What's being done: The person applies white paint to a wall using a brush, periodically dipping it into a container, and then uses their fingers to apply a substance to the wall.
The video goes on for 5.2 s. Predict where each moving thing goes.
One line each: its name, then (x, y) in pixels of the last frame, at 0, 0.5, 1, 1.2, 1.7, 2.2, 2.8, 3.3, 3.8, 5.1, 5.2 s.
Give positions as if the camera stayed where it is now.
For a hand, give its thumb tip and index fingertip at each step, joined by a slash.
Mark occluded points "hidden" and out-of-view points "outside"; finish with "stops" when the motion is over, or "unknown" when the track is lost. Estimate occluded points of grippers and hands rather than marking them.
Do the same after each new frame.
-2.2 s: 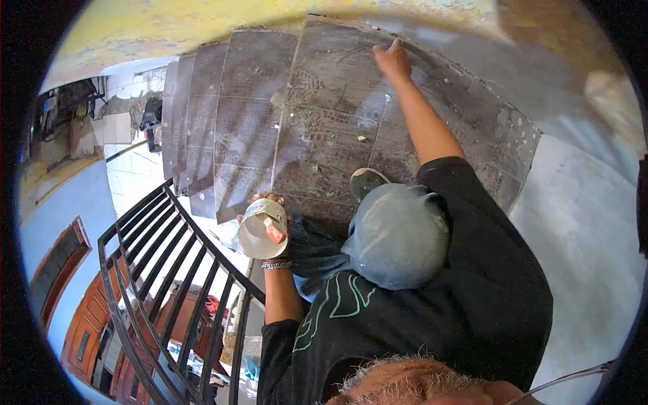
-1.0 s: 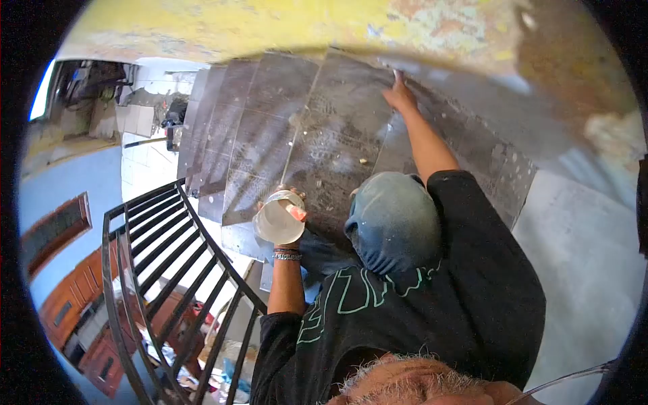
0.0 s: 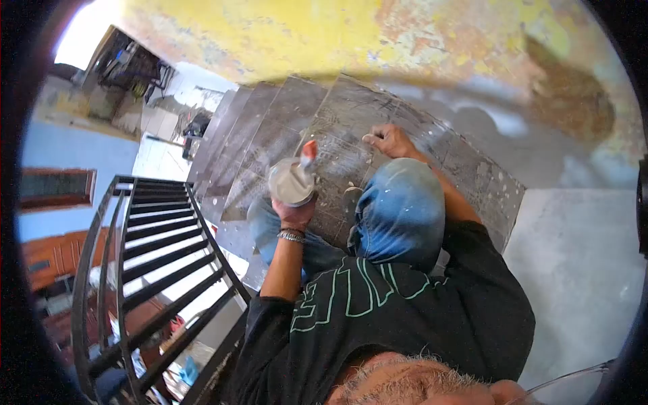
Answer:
white plastic paint container: (292, 182) (292, 166) (282, 161) (287, 160) (278, 163) (286, 168) (281, 154) (275, 155) (287, 149) (249, 176) (241, 193)
paintbrush with red-tipped handle: (305, 165) (279, 154) (280, 141) (295, 125) (294, 163) (295, 169) (309, 108) (307, 163) (350, 138) (387, 109) (386, 106)
left hand: (271, 185)/(287, 167) (258, 171)/(283, 147) (246, 171)/(271, 148) (251, 168)/(274, 147) (247, 170)/(272, 148) (249, 164)/(279, 146) (247, 161)/(271, 139) (242, 160)/(268, 139) (256, 155)/(279, 137) (235, 178)/(247, 163) (228, 193)/(239, 179)
right hand: (366, 142)/(367, 133) (289, 169)/(281, 144) (277, 139)/(294, 121) (296, 115)/(314, 103) (334, 158)/(313, 158) (310, 168)/(302, 167) (326, 104)/(322, 97) (351, 177)/(322, 156) (384, 138)/(383, 132) (390, 120)/(389, 122) (386, 114)/(387, 117)

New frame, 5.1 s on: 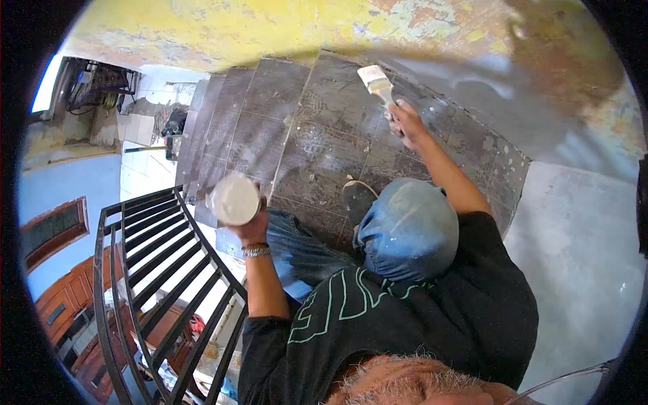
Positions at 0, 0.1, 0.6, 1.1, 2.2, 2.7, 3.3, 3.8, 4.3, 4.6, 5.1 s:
white plastic paint container: (236, 199) (232, 216) (230, 227) stops
paintbrush with red-tipped handle: (384, 93) (382, 89) (383, 87) (369, 77) (334, 68) (330, 65) (369, 74) (328, 68) (331, 66) (338, 67) (350, 61)
left hand: (222, 207)/(230, 183) (218, 221)/(226, 199) (225, 227)/(231, 206) (225, 226)/(231, 207) (225, 224)/(232, 206) (225, 224)/(232, 205) (225, 224)/(231, 206) (224, 224)/(230, 207) (224, 223)/(231, 205) (224, 224)/(231, 206) (237, 221)/(236, 205)
right hand: (389, 108)/(388, 108) (383, 99)/(383, 100) (381, 91)/(381, 95) (366, 82)/(366, 85) (333, 75)/(334, 77) (329, 70)/(330, 73) (372, 81)/(371, 85) (332, 74)/(332, 76) (334, 71)/(335, 76) (340, 70)/(340, 74) (353, 69)/(353, 73)

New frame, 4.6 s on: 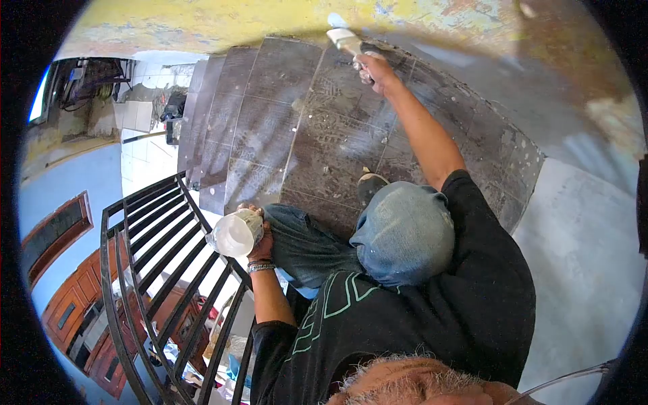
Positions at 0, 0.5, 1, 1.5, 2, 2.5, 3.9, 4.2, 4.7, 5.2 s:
paintbrush with red-tipped handle: (355, 51) (371, 45) (362, 45) (380, 52) (367, 54) (346, 54) (383, 48) (390, 36) (366, 32) (363, 32)
left hand: (235, 227)/(241, 208) (249, 224)/(246, 205) (238, 225)/(242, 205) stops
right hand: (358, 55)/(358, 58) (374, 55)/(373, 59) (368, 59)/(367, 63) (383, 59)/(381, 63) (369, 61)/(367, 66) (351, 61)/(350, 66) (380, 56)/(379, 59) (389, 51)/(385, 56) (364, 50)/(362, 55) (361, 50)/(358, 53)

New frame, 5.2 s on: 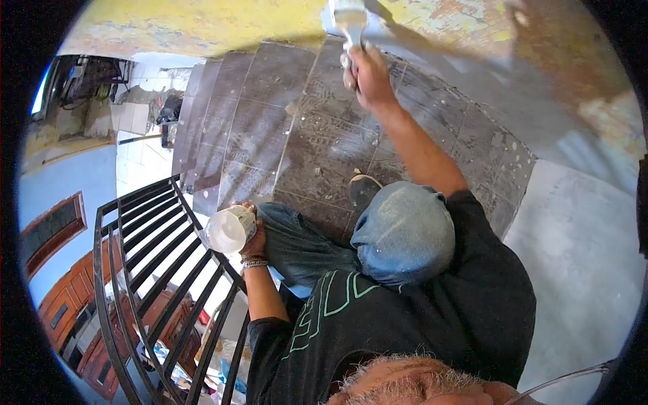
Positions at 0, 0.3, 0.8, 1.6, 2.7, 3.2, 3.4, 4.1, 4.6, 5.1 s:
paintbrush with red-tipped handle: (353, 34) (387, 54) (365, 52) (442, 46) (412, 65) (442, 73) (433, 81) (436, 84) (476, 66) (449, 84)
right hand: (351, 51)/(348, 55) (384, 57)/(382, 60) (361, 54)/(360, 59) (440, 57)/(433, 64) (412, 80)/(408, 87) (441, 87)/(434, 90) (431, 82)/(427, 85) (435, 91)/(430, 97) (470, 85)/(463, 89) (435, 72)/(435, 66)

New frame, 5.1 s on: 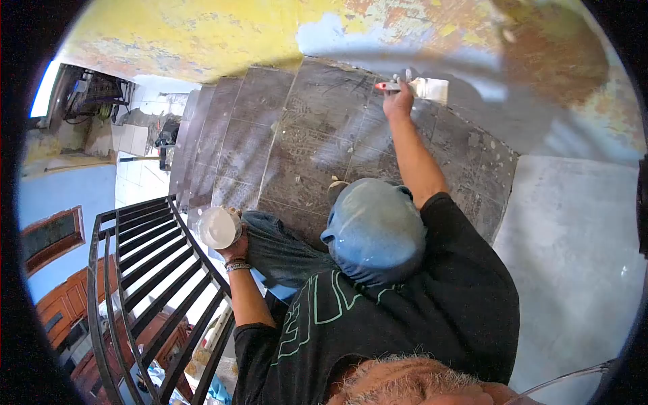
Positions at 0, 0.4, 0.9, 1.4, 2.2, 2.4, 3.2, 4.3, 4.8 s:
white plastic paint container: (221, 227) (219, 226) (218, 229) (218, 229) (222, 226) (227, 220) (258, 183) (311, 128) (316, 130)
paintbrush with red-tipped handle: (413, 88) (400, 77) (379, 109) (386, 89) (393, 65) (395, 57) (251, 183) (380, 121) (414, 100)
left hand: (207, 232)/(219, 211) (210, 227)/(220, 208) (214, 226)/(220, 208) (215, 226)/(221, 208) (212, 227)/(222, 206) (245, 215)/(234, 200) (222, 194)/(238, 170) (273, 136)/(299, 118) (278, 136)/(302, 119)
right hand: (399, 78)/(399, 74) (386, 69)/(386, 65) (363, 115)/(362, 119) (388, 99)/(392, 97) (392, 63)/(391, 66) (410, 77)/(402, 74) (270, 176)/(271, 174) (412, 145)/(409, 125) (415, 125)/(421, 115)

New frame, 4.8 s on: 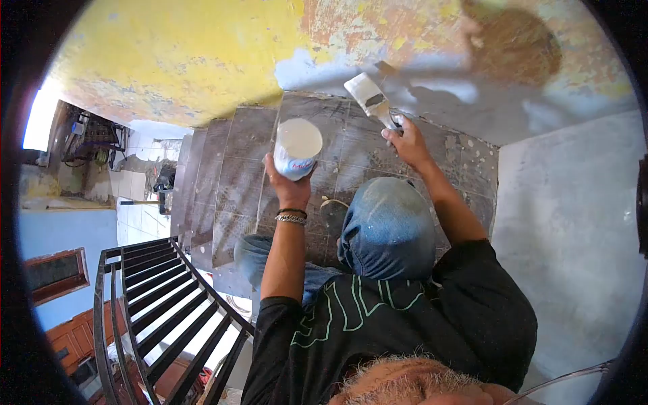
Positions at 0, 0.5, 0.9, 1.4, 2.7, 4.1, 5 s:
white plastic paint container: (298, 148) (218, 245) (229, 241) stops
paintbrush with red-tipped handle: (380, 109) (390, 106) (416, 46) (394, 95) (412, 46) (395, 29) (339, 51)
left hand: (266, 156)/(285, 141) (218, 251)/(217, 233) (219, 250)/(226, 231) (217, 251)/(226, 230) (218, 249)/(226, 230) (218, 248)/(227, 228) (214, 252)/(226, 230)
right hand: (383, 131)/(388, 122) (388, 113)/(389, 113) (416, 59)/(417, 61) (391, 99)/(390, 100) (409, 65)/(402, 70) (391, 47)/(385, 51) (332, 67)/(328, 74)

